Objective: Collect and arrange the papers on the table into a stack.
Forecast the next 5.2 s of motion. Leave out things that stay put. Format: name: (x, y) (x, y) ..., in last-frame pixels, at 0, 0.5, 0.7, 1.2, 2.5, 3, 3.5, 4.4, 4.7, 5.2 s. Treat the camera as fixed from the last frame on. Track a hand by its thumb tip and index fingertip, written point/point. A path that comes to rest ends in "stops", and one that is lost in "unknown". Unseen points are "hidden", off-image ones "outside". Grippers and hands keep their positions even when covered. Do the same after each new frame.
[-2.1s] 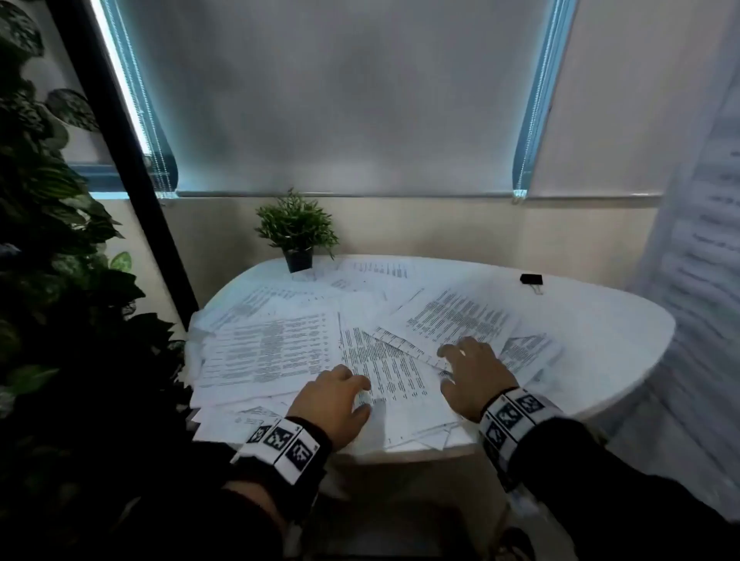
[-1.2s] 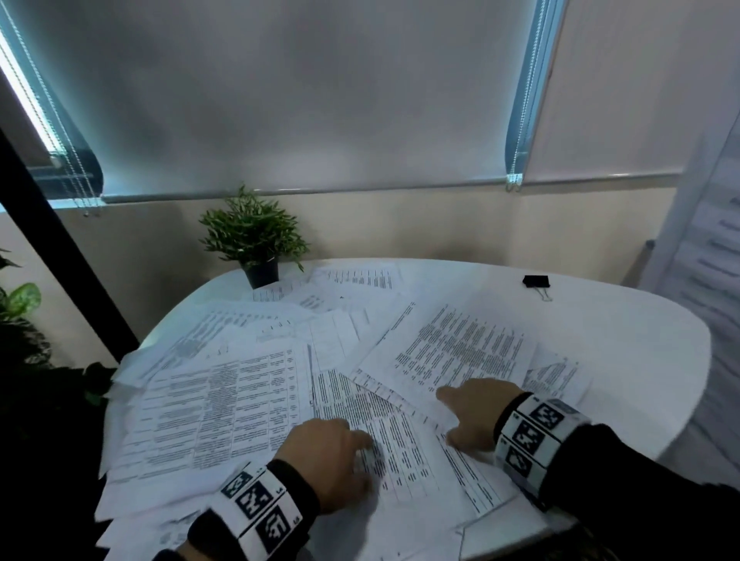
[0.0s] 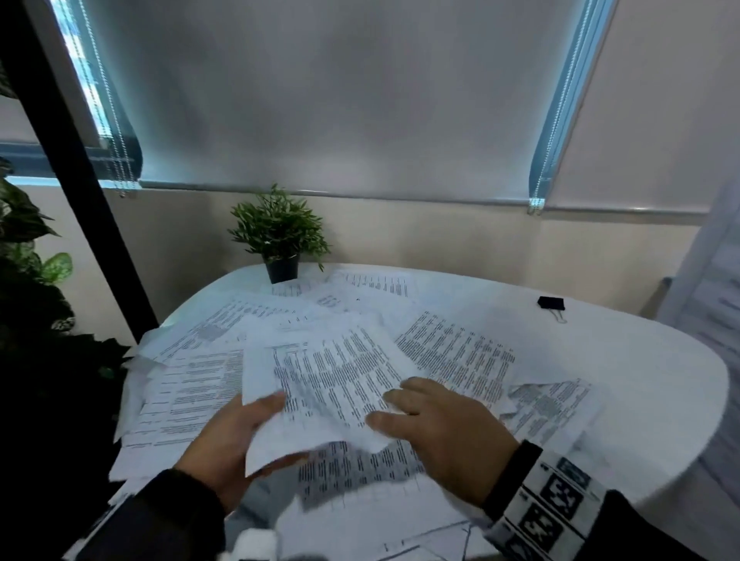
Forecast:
printed table sheet: (330, 382) (277, 421) (271, 414) (266, 422) hidden hidden hidden hidden hidden hidden
printed table sheet: (457, 353) (435, 355) (431, 355) (437, 362) (95, 379) outside (22, 398) hidden hidden hidden
printed table sheet: (191, 399) (191, 399) (191, 399) (191, 399) hidden (177, 356) (197, 347) (249, 411) (189, 405) (175, 391)
printed table sheet: (364, 480) (364, 480) (364, 480) (364, 480) (364, 480) (364, 480) (364, 480) (364, 480) (364, 480) (378, 384)
left hand: (283, 386)/(304, 385) (218, 449)/(225, 372) (230, 434)/(241, 393) (223, 434)/(233, 393) (53, 409)/(37, 378) outside outside (139, 355)/(188, 382) (144, 415)/(96, 368) (130, 408)/(130, 390)
right hand: (421, 428)/(371, 418) (422, 401)/(412, 357) (391, 430)/(404, 365) (374, 413)/(392, 355) (234, 362)/(232, 326) (166, 379)/(208, 372) (215, 354)/(225, 324) (269, 300)/(249, 316) (334, 364)/(336, 312) (407, 329)/(411, 318)

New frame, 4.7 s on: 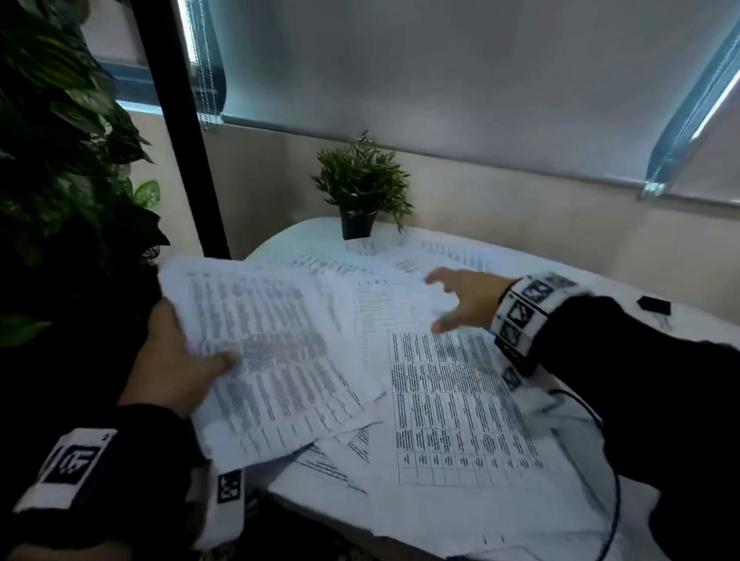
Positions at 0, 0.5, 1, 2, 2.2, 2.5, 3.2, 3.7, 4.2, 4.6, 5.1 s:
printed table sheet: (272, 353) (267, 337) hidden hidden hidden hidden hidden hidden hidden hidden hidden
printed table sheet: (457, 411) (501, 370) (312, 340) (270, 344) (287, 338) hidden hidden hidden hidden hidden hidden
sheet with checklist grid: (393, 309) (393, 309) (420, 296) (481, 266) (408, 189) (303, 338) (249, 330) (273, 345) (271, 353) (270, 340) hidden
printed table sheet: hidden hidden hidden (405, 340) (405, 340) (395, 337) (382, 334) (378, 336) (379, 343) (440, 125) (234, 332)
sheet with colorful chart: hidden hidden hidden hidden hidden hidden hidden hidden hidden (366, 323) (350, 320)
left hand: (239, 357)/(196, 303) (230, 348)/(235, 331) (271, 332)/(264, 317) (224, 343)/(240, 317) (231, 330)/(248, 311) (245, 318)/(252, 326) (205, 329)/(179, 286) (210, 338)/(222, 294) (220, 340)/(221, 315) (223, 338)/(233, 310) (217, 345)/(200, 309)
right hand: (427, 337)/(426, 282) (511, 312)/(523, 301) (350, 239)/(361, 223) (552, 227)/(543, 230) (485, 184)/(485, 195) (376, 271)/(370, 254) (423, 363)/(455, 302) (407, 365)/(438, 322) (426, 345)/(441, 328) (508, 175)/(503, 159) (364, 342)/(405, 304)

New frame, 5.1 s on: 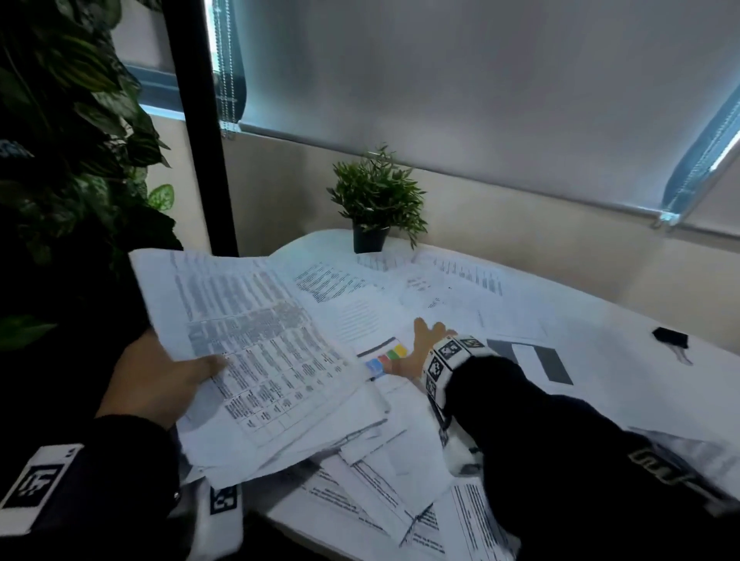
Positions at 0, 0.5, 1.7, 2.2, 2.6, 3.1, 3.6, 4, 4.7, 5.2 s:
printed table sheet: (254, 347) (273, 348) hidden hidden hidden hidden hidden hidden hidden hidden
sheet with colorful chart: (364, 335) (437, 164) (601, 341) outside outside outside stops
printed table sheet: hidden hidden hidden (450, 382) (450, 382) (439, 368) (455, 367) (649, 372) (642, 457) hidden
sheet with text paragraphs: hidden hidden hidden hidden hidden hidden hidden (526, 418) (561, 423) outside
left hand: (230, 356)/(215, 318) (249, 348)/(206, 268) (442, 337)/(450, 313) unknown
right hand: (378, 360)/(420, 322) (465, 179)/(471, 182) (570, 397)/(575, 354) outside outside (628, 396)/(608, 363) (621, 439)/(602, 395) (702, 375)/(713, 354) (724, 468)/(719, 446) outside/(658, 446)

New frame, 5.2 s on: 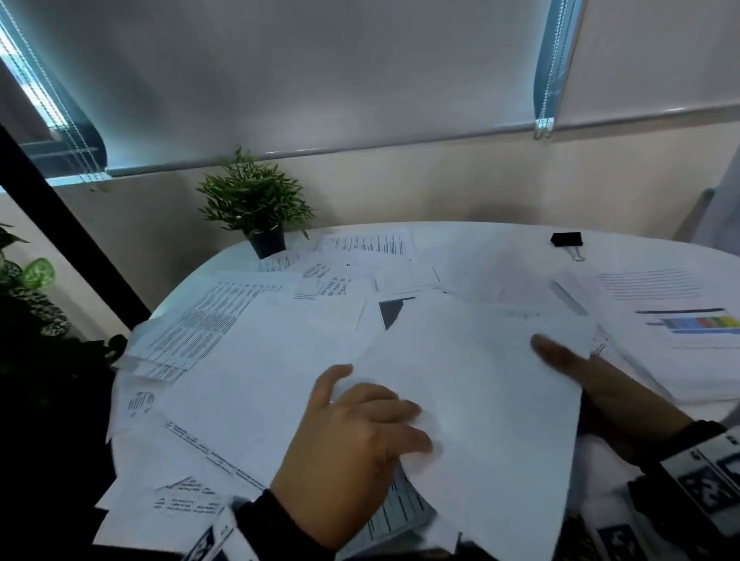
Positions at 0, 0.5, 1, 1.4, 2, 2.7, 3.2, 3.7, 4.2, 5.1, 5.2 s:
sheet with text paragraphs: (486, 405) (488, 407) (482, 404) (424, 291) (483, 373) (474, 444) (464, 431) (456, 485) hidden hidden hidden
printed table sheet: (266, 382) (266, 382) (266, 382) (266, 382) (275, 362) (428, 339) (500, 348) (472, 383) hidden hidden hidden
title page sheet: hidden hidden hidden hidden hidden (270, 356) (270, 356) (289, 339) (450, 360) (528, 363) (529, 366)
sheet with dark figure: (395, 310) (395, 310) (395, 310) (395, 310) (395, 310) (395, 310) (395, 310) (395, 310) (395, 310) (358, 213) (391, 206)
left hand: (399, 452)/(435, 461) (353, 488)/(316, 408) (380, 369)/(349, 383) (466, 333)/(446, 338) (324, 415)/(313, 395) (368, 401)/(379, 385) (351, 362)/(365, 354) (311, 373)/(303, 378) (545, 408)/(525, 407) (312, 279)/(309, 264) (336, 275)/(326, 261)
right hand: (540, 365)/(501, 357) (547, 349)/(563, 323) (566, 329)/(542, 336) (464, 462)/(447, 304) (543, 322)/(529, 294) (542, 356)/(484, 372) (558, 370)/(600, 325) (526, 393)/(513, 382) (496, 372)/(487, 372) (581, 359)/(624, 306) (572, 350)/(584, 321)

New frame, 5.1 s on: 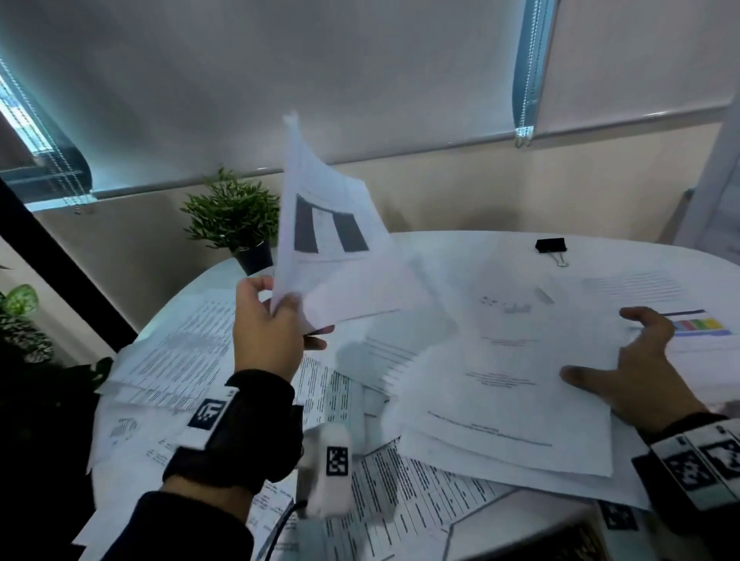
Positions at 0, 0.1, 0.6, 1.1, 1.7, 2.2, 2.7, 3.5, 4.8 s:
sheet with dark figure: (333, 231) (365, 224) (495, 321) (499, 288) (475, 275) (662, 337) (651, 329) stops
mostly blank sheet with short text: (387, 359) (387, 359) (387, 359) (387, 359) (387, 359) (387, 359) (385, 349) (664, 282) (488, 361)
printed table sheet: hidden hidden hidden hidden hidden (494, 304) (494, 304) (494, 304) (412, 100)
left hand: (291, 299)/(285, 284) (314, 295)/(303, 280) (438, 370)/(391, 343) (418, 337)/(383, 296) (403, 320)/(392, 293) (353, 362)/(350, 352) (420, 406)/(418, 351) (443, 354)/(446, 319) (411, 105)/(424, 77)
right hand: (564, 368)/(602, 313) (555, 359)/(563, 331) (530, 366)/(537, 323) (555, 330)/(614, 233) (577, 326)/(581, 305) outside (657, 306)/(662, 276) (714, 347)/(681, 306) (541, 305)/(489, 328)

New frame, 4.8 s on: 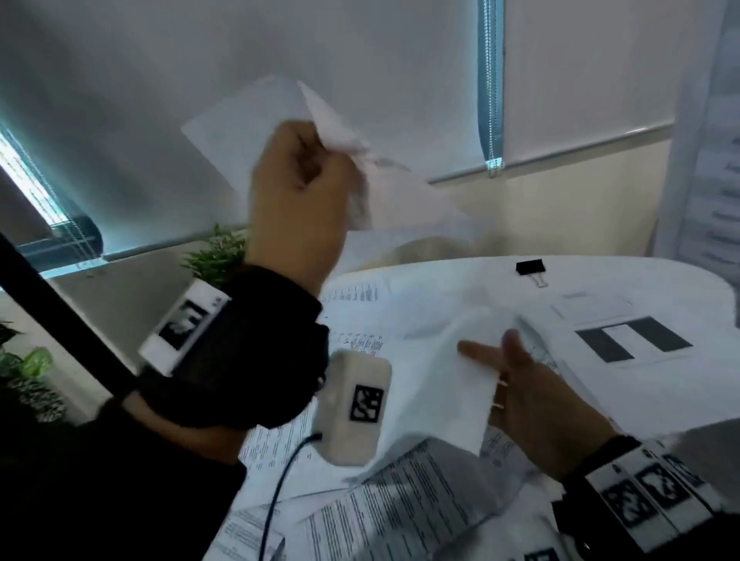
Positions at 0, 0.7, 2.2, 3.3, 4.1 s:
printed table sheet: (347, 174) (487, 379) hidden hidden hidden
printed table sheet: hidden (290, 413) (479, 321) (602, 348) (602, 348)
printed table sheet: (338, 355) (338, 355) (338, 355) (328, 369) (425, 400)
left hand: (344, 179)/(349, 159) (261, 422)/(208, 415) (424, 369)/(420, 347) (371, 394)/(343, 378) (354, 380)/(345, 373)
right hand: (487, 332)/(454, 356) (500, 389)/(516, 379) (528, 344)/(535, 295) (638, 323)/(633, 296) (487, 414)/(479, 371)

